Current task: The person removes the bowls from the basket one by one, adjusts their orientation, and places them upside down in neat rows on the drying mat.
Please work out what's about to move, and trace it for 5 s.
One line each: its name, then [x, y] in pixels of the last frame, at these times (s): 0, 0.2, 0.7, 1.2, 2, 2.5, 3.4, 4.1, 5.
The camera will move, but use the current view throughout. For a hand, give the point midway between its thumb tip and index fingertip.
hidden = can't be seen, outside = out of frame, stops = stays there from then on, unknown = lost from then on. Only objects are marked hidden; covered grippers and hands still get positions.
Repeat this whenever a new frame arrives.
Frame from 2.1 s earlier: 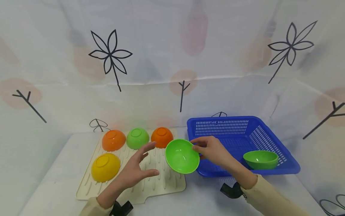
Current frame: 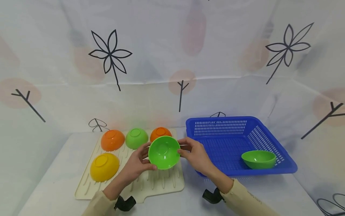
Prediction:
green plastic bowl: [164, 152] [164, 152] [161, 151] [161, 152] [163, 153] [163, 153] [158, 156] [149, 161] [136, 162]
left hand: [160, 154] [160, 153] [157, 153] [162, 158] [162, 156] [161, 154] [158, 157] [151, 160] [140, 161]
right hand: [181, 148] [182, 147] [182, 143] [177, 147] [177, 149] [176, 149] [169, 155] [160, 158] [149, 162]

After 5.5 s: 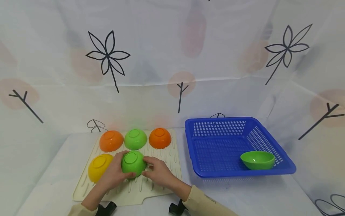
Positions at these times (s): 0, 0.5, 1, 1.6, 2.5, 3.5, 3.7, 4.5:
green plastic bowl: [258, 160] [258, 160] [258, 160] [258, 160] [258, 160] [252, 158] [252, 158] [249, 147]
right hand: [146, 167] [147, 167] [152, 159] [199, 145] [260, 144] [265, 152] [265, 150] [261, 140]

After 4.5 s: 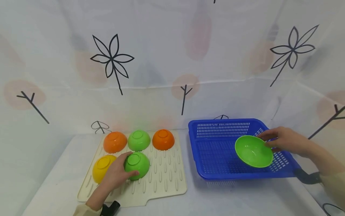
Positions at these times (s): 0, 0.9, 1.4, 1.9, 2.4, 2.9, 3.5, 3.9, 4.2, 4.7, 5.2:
green plastic bowl: [254, 151] [226, 155] [211, 163] [196, 171] [180, 173] [171, 167] [171, 166] [171, 165] [171, 164] [172, 163] [167, 162]
left hand: [139, 163] [141, 164] [142, 163] [149, 161] [161, 165] [165, 168] [167, 166] [168, 165] [167, 165] [167, 165] [164, 165]
right hand: [266, 143] [240, 145] [224, 152] [209, 158] [194, 160] [186, 157] [186, 157] stops

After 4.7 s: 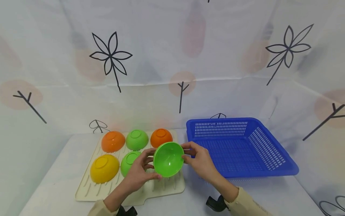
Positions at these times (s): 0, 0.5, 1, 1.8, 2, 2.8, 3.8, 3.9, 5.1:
green plastic bowl: [169, 160] [164, 159] [164, 160] [166, 160] [165, 160] [167, 160] [159, 161] [160, 162] [163, 163]
right hand: [185, 153] [184, 152] [182, 151] [182, 152] [183, 152] [182, 151] [169, 159] [168, 160] [171, 162]

